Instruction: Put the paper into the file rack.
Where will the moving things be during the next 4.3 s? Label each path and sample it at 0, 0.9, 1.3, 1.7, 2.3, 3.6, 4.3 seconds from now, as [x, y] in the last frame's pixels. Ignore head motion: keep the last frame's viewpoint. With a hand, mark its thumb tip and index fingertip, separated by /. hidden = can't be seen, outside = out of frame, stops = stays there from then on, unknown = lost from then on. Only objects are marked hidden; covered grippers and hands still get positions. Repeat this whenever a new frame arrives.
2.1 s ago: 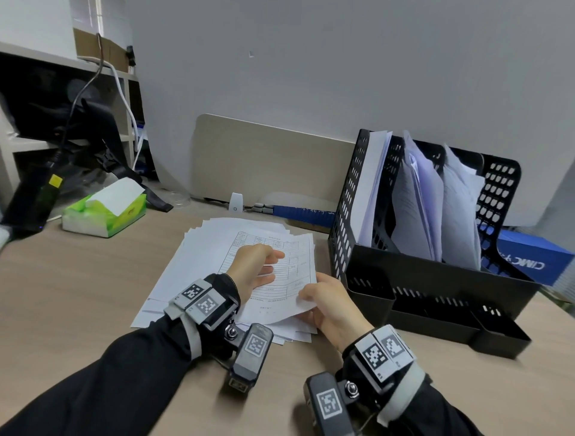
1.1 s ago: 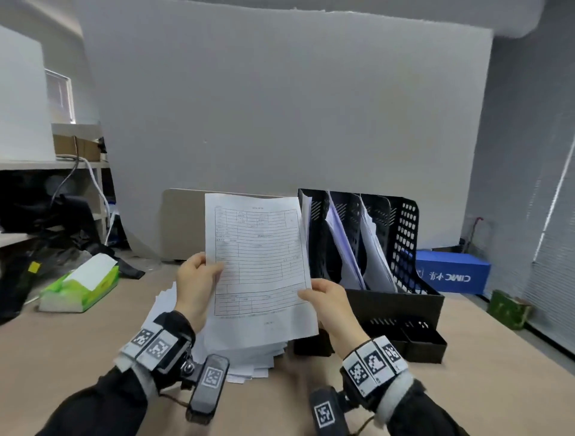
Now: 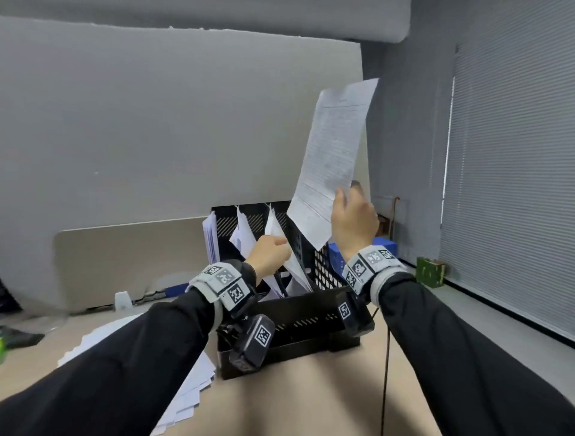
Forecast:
paper sheet with printed table: [331, 162] [282, 248] hidden hidden hidden hidden hidden
blank white paper sheet: hidden hidden hidden [163, 361] [163, 361] [146, 340] [131, 347]
left hand: [282, 258]/[297, 251] [270, 275]/[285, 262] [231, 281]/[245, 287] [134, 328]/[143, 330] [124, 354]/[126, 359] [155, 349]/[155, 355] [82, 333]/[89, 327]
right hand: [342, 189]/[342, 192] [283, 275]/[298, 257] [239, 256]/[243, 261] [153, 324]/[158, 329] [165, 344]/[166, 344] [149, 341]/[152, 348] [166, 344]/[168, 346]

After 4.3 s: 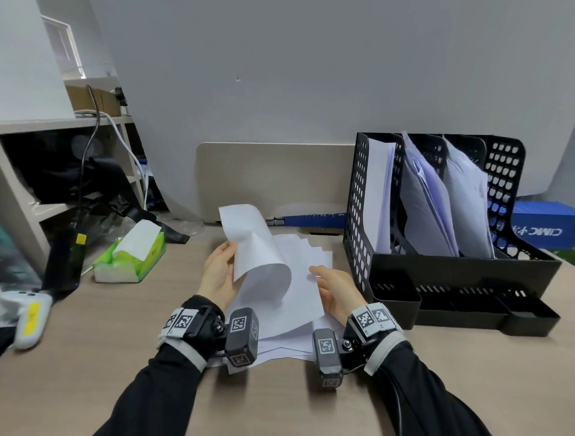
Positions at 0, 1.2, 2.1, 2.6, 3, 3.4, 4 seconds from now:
blank white paper sheet: [265, 265] [271, 269] [268, 262] [289, 262] [296, 246] [289, 223] [293, 221]
left hand: [237, 244]/[240, 239] [280, 267]/[279, 273] [244, 243]/[241, 246] [298, 245]/[293, 242] [255, 242]/[237, 232] [241, 232]/[230, 215] [252, 235]/[252, 231]
right hand: [309, 273]/[308, 275] [299, 268]/[282, 277] [301, 257]/[298, 250] [315, 247]/[289, 256] [316, 261]/[318, 251] [321, 251]/[322, 243] [323, 252]/[326, 242]

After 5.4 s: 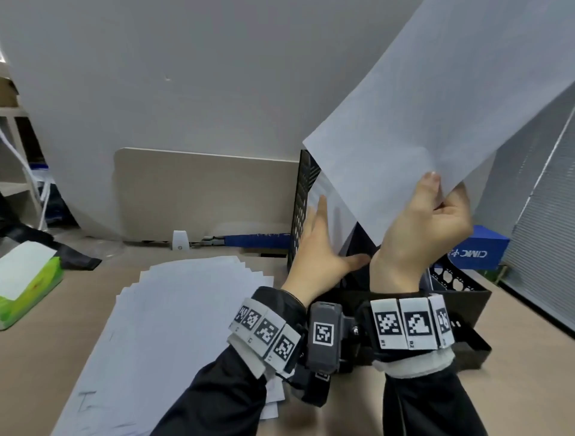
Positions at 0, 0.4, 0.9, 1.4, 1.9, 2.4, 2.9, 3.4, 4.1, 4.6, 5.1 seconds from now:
blank white paper sheet: [436, 112] [442, 119] [358, 119] [340, 144] [326, 208] [317, 202] [312, 212] hidden hidden hidden hidden
paper sheet with printed text: [171, 328] [171, 328] [171, 328] [171, 328] [171, 328] [171, 328] [171, 328] [171, 328] [171, 328] [168, 338] [148, 315]
left hand: [370, 252]/[328, 193] [307, 225]/[310, 209] [310, 226]/[313, 204] [307, 228]/[318, 213] [309, 232]/[320, 207] [322, 217]/[313, 196] [299, 210]/[296, 205] [202, 280]/[208, 283] [190, 302]/[195, 305] [207, 294]/[208, 304] [191, 292]/[202, 283]
right hand: [437, 173]/[421, 172] [444, 178]/[435, 160] [352, 193]/[353, 208] [328, 212]/[339, 232] [319, 237]/[332, 242] [312, 251]/[307, 249] [310, 207]/[319, 211] [231, 265]/[229, 266] [246, 296]/[248, 300] [240, 299]/[250, 303] [228, 287]/[226, 285]

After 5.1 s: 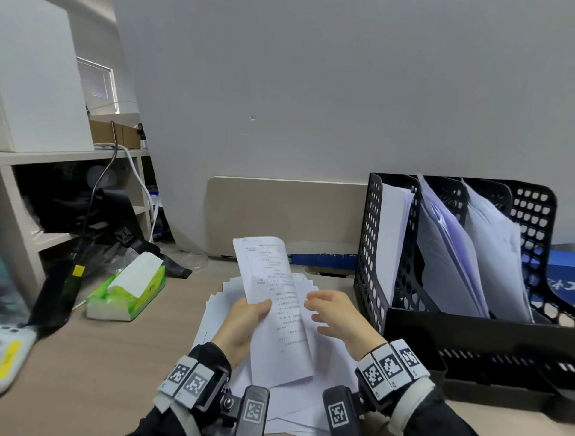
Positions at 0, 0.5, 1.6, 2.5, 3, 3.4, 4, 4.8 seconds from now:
paper sheet with printed text: [274, 310] [298, 295] outside [558, 196] [518, 207] [497, 207] [544, 203] [511, 245]
left hand: [272, 303]/[281, 296] [264, 295]/[267, 289] [401, 201]/[416, 218] [441, 264]/[440, 235] [446, 264]/[438, 231] [440, 267]/[432, 231] [439, 252]/[431, 215] [398, 246]/[417, 233]
right hand: [305, 301]/[303, 299] [316, 287]/[316, 280] outside [496, 214]/[500, 229] [470, 238]/[477, 251] [462, 249]/[465, 257] [489, 262]/[487, 263] [444, 214]/[434, 232]

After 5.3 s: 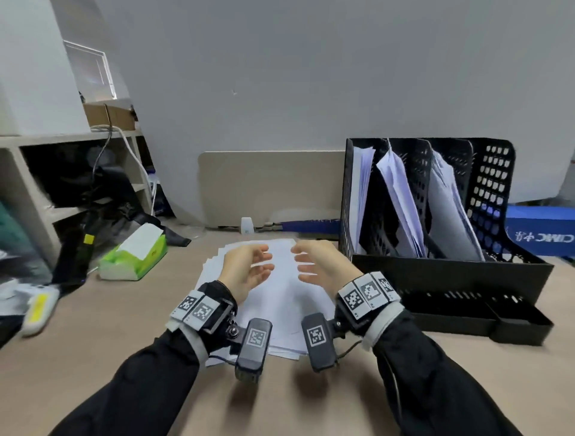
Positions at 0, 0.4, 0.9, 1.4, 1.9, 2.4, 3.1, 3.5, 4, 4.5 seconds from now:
paper sheet with printed heading and text: [280, 292] [280, 292] [281, 285] [280, 284] [275, 243] [265, 209] [312, 203] [519, 25] [417, 120] [360, 156]
left hand: [262, 257]/[269, 252] [264, 271]/[271, 272] [273, 274]/[278, 279] [282, 285]/[282, 287] [265, 265]/[274, 253] [248, 256]/[252, 251] [281, 243]/[286, 234] [362, 238]/[373, 244] [369, 270]/[355, 215] [367, 275]/[369, 237]
right hand: [291, 250]/[291, 251] [306, 278]/[307, 279] [311, 288]/[311, 276] [291, 277]/[286, 290] [307, 265]/[310, 264] [310, 255]/[316, 245] [358, 219]/[355, 223] [521, 124]/[526, 109] [451, 156]/[449, 152] [403, 179]/[393, 192]

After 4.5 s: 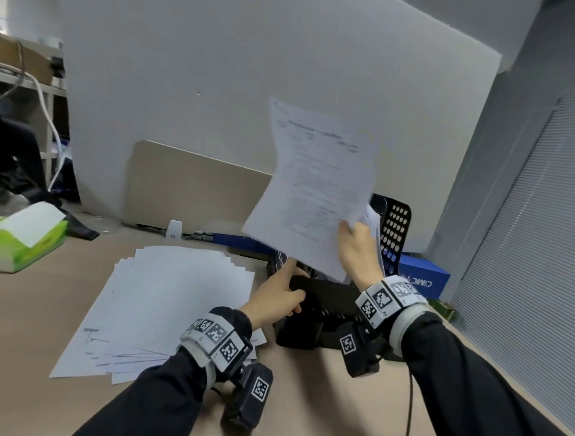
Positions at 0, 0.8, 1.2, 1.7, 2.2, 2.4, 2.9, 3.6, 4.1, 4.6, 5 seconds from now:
paper sheet with printed heading and text: [314, 189] [386, 203] [337, 225] [330, 244] hidden hidden hidden hidden hidden hidden hidden
blank white paper sheet: [175, 297] [175, 297] [175, 297] [175, 297] [175, 297] [175, 297] [165, 307] [175, 221] [172, 230] [266, 190] [335, 159]
left hand: [302, 294]/[306, 260] [301, 296]/[299, 241] [302, 295]/[299, 242] [301, 294]/[303, 247] [203, 278]/[219, 275] [190, 289]/[195, 289] [204, 292]/[204, 296] [186, 256]/[198, 248] [176, 258]/[183, 256] [190, 250]/[195, 254] [246, 264]/[265, 255]
right hand: [344, 216]/[334, 225] [389, 232]/[385, 237] [347, 252]/[340, 260] [342, 249]/[351, 241] [249, 261]/[246, 263] [222, 292]/[231, 293] [214, 312]/[218, 312] [243, 255]/[244, 263] [228, 268]/[233, 261] [295, 228]/[288, 234] [340, 208]/[337, 207]

